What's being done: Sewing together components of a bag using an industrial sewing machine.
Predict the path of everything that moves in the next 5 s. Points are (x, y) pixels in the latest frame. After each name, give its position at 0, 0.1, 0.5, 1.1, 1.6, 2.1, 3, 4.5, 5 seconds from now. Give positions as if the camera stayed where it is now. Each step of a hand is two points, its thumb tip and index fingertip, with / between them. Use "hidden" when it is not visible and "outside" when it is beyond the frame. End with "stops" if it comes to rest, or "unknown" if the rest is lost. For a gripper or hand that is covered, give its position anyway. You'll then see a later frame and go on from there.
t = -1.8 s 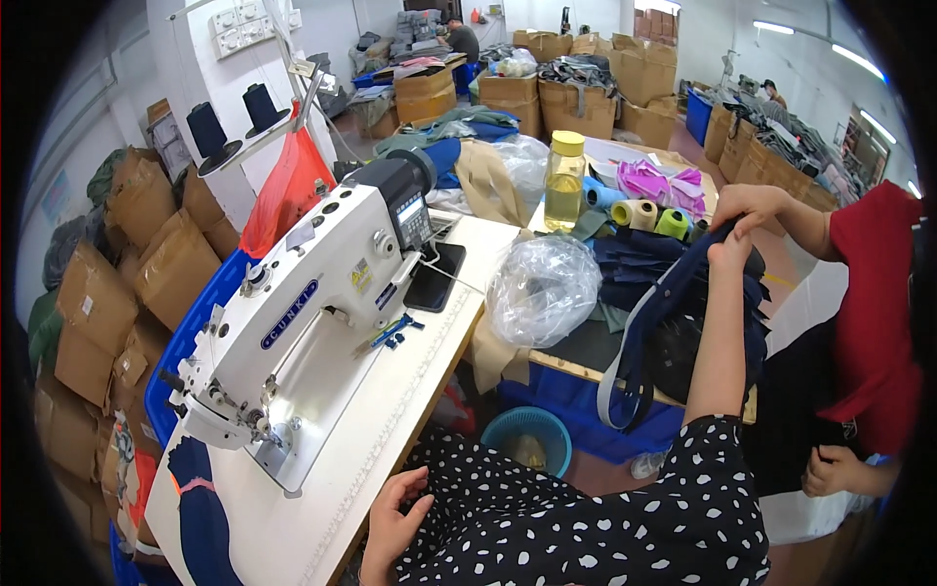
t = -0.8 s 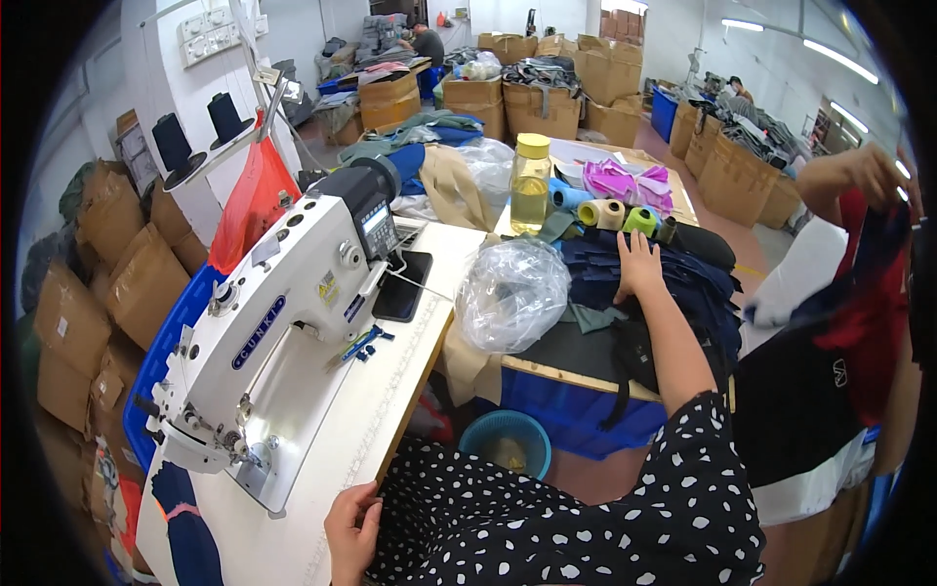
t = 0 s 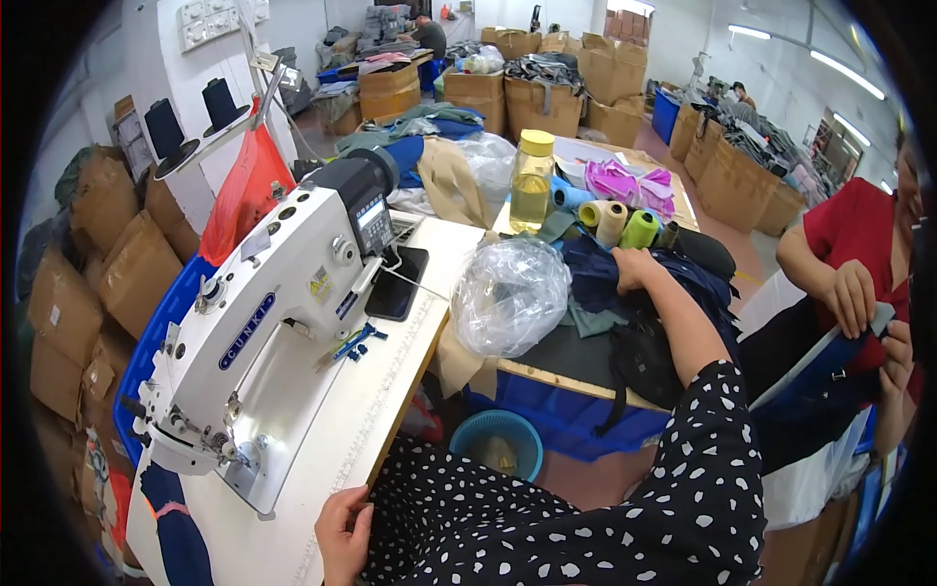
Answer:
bunch of dark navy zippers: (659, 281) (660, 278) (653, 258) (673, 228) (599, 242) (600, 269) (567, 267) stops
left hand: (368, 510)/(363, 493) (369, 511)/(365, 494) (364, 511)/(363, 495) (362, 511)/(361, 497) (361, 512)/(361, 499) (367, 509)/(364, 495) (391, 527)/(387, 511) outside outside
right hand: (621, 293)/(617, 261) (621, 287)/(619, 257) (641, 252)/(645, 218) (661, 212)/(668, 177) (566, 244)/(566, 200) (530, 294)/(520, 236) (589, 260)/(590, 255) (301, 462)/(303, 460) (291, 474)/(286, 473)

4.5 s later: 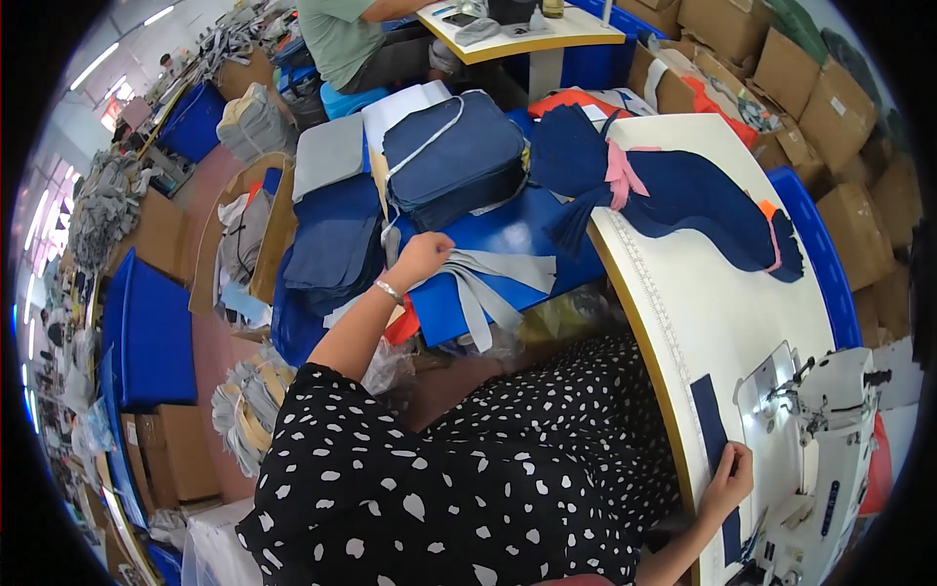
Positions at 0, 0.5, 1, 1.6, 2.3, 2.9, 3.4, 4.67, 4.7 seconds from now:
navy zipper strip: (719, 461) (713, 470) (713, 484) (713, 484) (713, 484) (697, 484) (765, 476) (768, 486) (768, 487)
grey fabric strip: (476, 264) (457, 249) (492, 215) (741, 446) (748, 498) (761, 494) (755, 503) (778, 520) (779, 520)
left hand: (447, 253)/(450, 248) (430, 239)/(428, 236) (474, 211)/(467, 214) (697, 384)/(693, 381) (737, 405)/(748, 409) (741, 413)/(747, 408) (748, 408)/(748, 412) (747, 414)/(740, 409) (747, 413)/(739, 409)
right hand: (732, 447)/(730, 447) (738, 444)/(735, 426) (727, 472)/(747, 449) (755, 509)/(777, 471) (752, 540)/(781, 544) (690, 472)/(703, 466) (766, 478)/(769, 474) (742, 438)/(754, 426) (742, 438)/(754, 426)

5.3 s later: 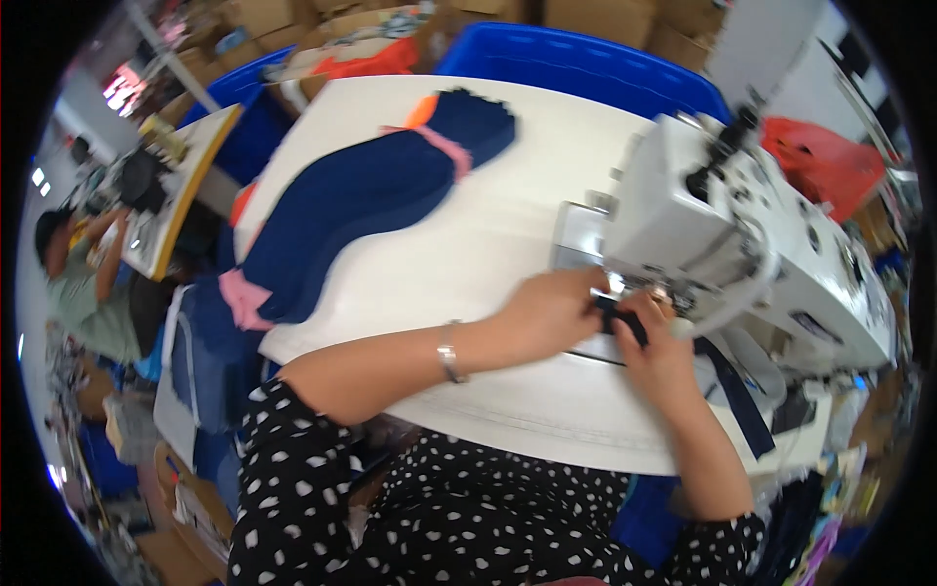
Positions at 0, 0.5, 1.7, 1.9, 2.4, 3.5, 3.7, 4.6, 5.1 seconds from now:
navy zipper strip: (703, 349) (703, 344) (708, 347) (711, 351) (713, 350) (726, 355) (704, 351) (718, 345) (718, 345)
grey fabric strip: (750, 363) (749, 377) (758, 377) (758, 384) (749, 386) (766, 392) (763, 392) (750, 390) (750, 390)
bundle of navy strips with pink ties: (334, 202) (334, 202) (329, 203) (333, 203) (333, 203) (347, 195) (348, 187) (361, 178) (356, 195)
navy fabric strip: hidden hidden hidden hidden hidden (359, 266) (367, 266) (403, 267) (340, 358)
left hand: (597, 311)/(603, 287) (446, 217)/(450, 198) (435, 214)/(424, 216) (435, 225)/(427, 226) (424, 248)/(431, 210) (438, 252)/(450, 216) (411, 247)/(426, 217) (443, 217)/(464, 180) (456, 195)/(466, 143)
right hand: (620, 329)/(622, 309) (625, 331)/(612, 321) (620, 331)/(606, 321) (619, 332)/(605, 320) (615, 324)/(602, 305) (627, 326)/(616, 298) (581, 305)/(576, 295) (451, 251)/(436, 236) (354, 388)/(356, 377)

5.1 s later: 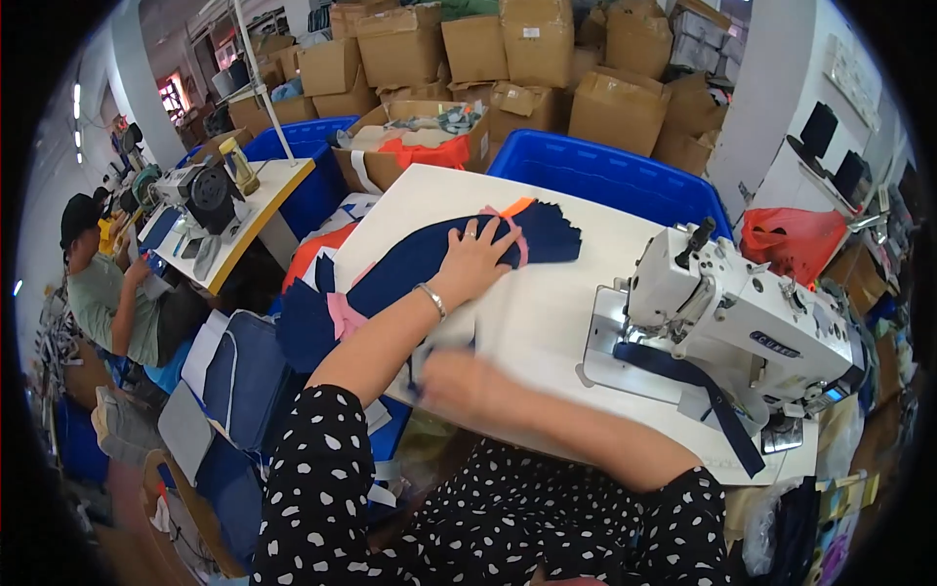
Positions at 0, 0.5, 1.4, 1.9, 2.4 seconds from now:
bundle of navy strips with pink ties: (417, 261) (436, 286) (399, 267) (411, 268) (411, 268)
navy fabric strip: (417, 374) (607, 433) (619, 440) (619, 413) (537, 351)
left hand: (505, 270)/(516, 231) (517, 272)/(526, 230) (409, 379)/(435, 342) (555, 431)/(587, 408) (400, 280)/(439, 241)
right hand: (427, 399)/(427, 391) (666, 469)/(694, 474) (667, 450)/(691, 456) (630, 455)/(627, 419) (603, 391)/(607, 385)

